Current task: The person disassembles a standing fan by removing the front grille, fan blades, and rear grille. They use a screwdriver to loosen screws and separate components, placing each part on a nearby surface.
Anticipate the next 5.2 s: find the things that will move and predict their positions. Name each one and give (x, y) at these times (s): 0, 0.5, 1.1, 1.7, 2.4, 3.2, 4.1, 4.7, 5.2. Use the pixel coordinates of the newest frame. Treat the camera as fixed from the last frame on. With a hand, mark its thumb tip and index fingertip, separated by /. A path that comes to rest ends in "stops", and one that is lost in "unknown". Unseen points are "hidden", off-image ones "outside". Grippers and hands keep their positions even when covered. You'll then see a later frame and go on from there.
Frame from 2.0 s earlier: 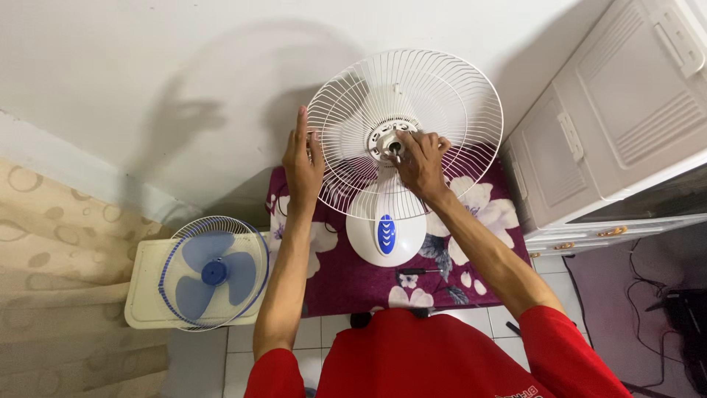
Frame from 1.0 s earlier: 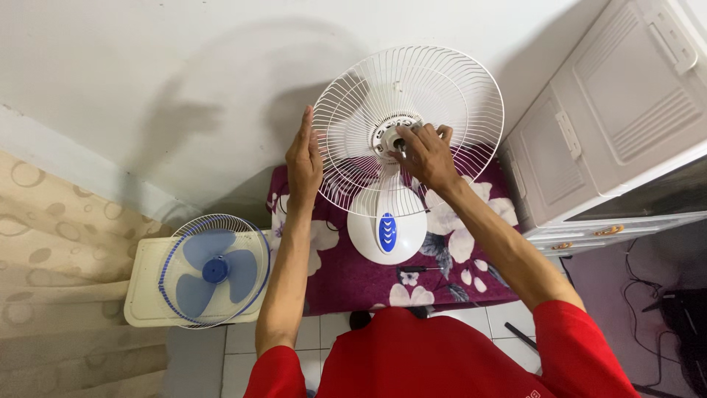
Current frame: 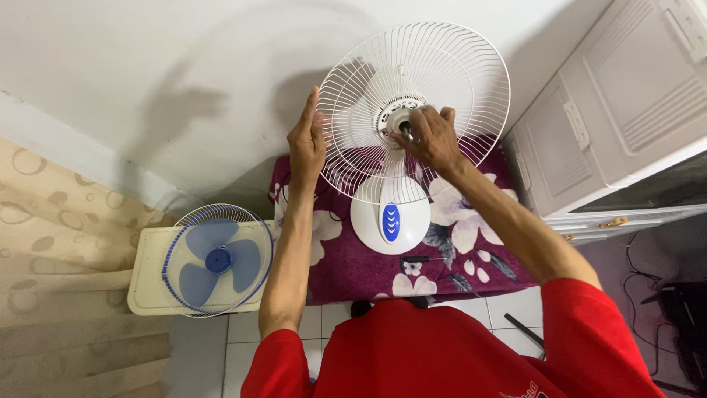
left hand: (319, 116)/(314, 91) (325, 124)/(316, 98) (405, 144)/(403, 117) (412, 142)/(391, 122) (407, 149)/(400, 122) (415, 137)/(388, 124) (419, 142)/(401, 123) (420, 140)/(395, 130) (401, 150)/(399, 121)
right hand: (393, 138)/(410, 121) (398, 144)/(422, 124) (477, 115)/(495, 101) (486, 114)/(481, 117) (486, 112)/(482, 113) (478, 113)/(478, 114) stops

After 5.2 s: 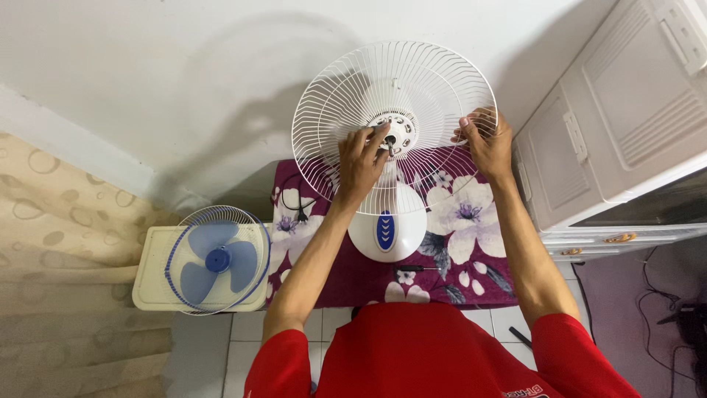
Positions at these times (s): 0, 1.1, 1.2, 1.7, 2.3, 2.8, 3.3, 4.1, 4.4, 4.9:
left hand: (391, 154)/(387, 125) (394, 153)/(387, 127) (395, 152)/(384, 128) (399, 167)/(384, 163) (398, 157)/(381, 139) (394, 158)/(382, 131) (397, 152)/(382, 136) (382, 145)/(381, 127) stops
right hand: (464, 118)/(466, 119) (465, 117)/(467, 120) (465, 117)/(467, 119) (466, 118)/(470, 119) (466, 118)/(469, 120) (466, 119)/(467, 121) (470, 132)/(496, 128) (389, 146)/(399, 120) stops

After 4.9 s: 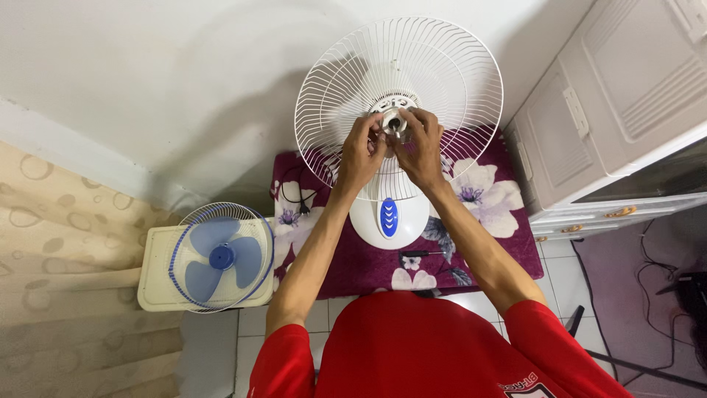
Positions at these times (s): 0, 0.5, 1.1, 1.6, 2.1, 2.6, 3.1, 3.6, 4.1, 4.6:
white plastic ring nut: (394, 123) (397, 120) (393, 122) (396, 121) (394, 121) (394, 124) (395, 132) (388, 172) (349, 236) (320, 272)
left hand: (383, 137)/(382, 115) (381, 137)/(379, 125) (383, 134)/(382, 115) (381, 134)/(380, 110) (380, 135)/(379, 112) (380, 137)/(382, 115) (387, 137)/(385, 123) (379, 178)/(377, 164) (345, 243)/(340, 231) (314, 276)/(313, 269)
right hand: (388, 140)/(403, 109) (387, 137)/(410, 108) (397, 140)/(405, 110) (391, 139)/(411, 113) (387, 140)/(408, 109) (387, 138)/(406, 113) (400, 143)/(410, 131) (387, 190)/(396, 158) (353, 251)/(353, 224) (323, 285)/(319, 265)

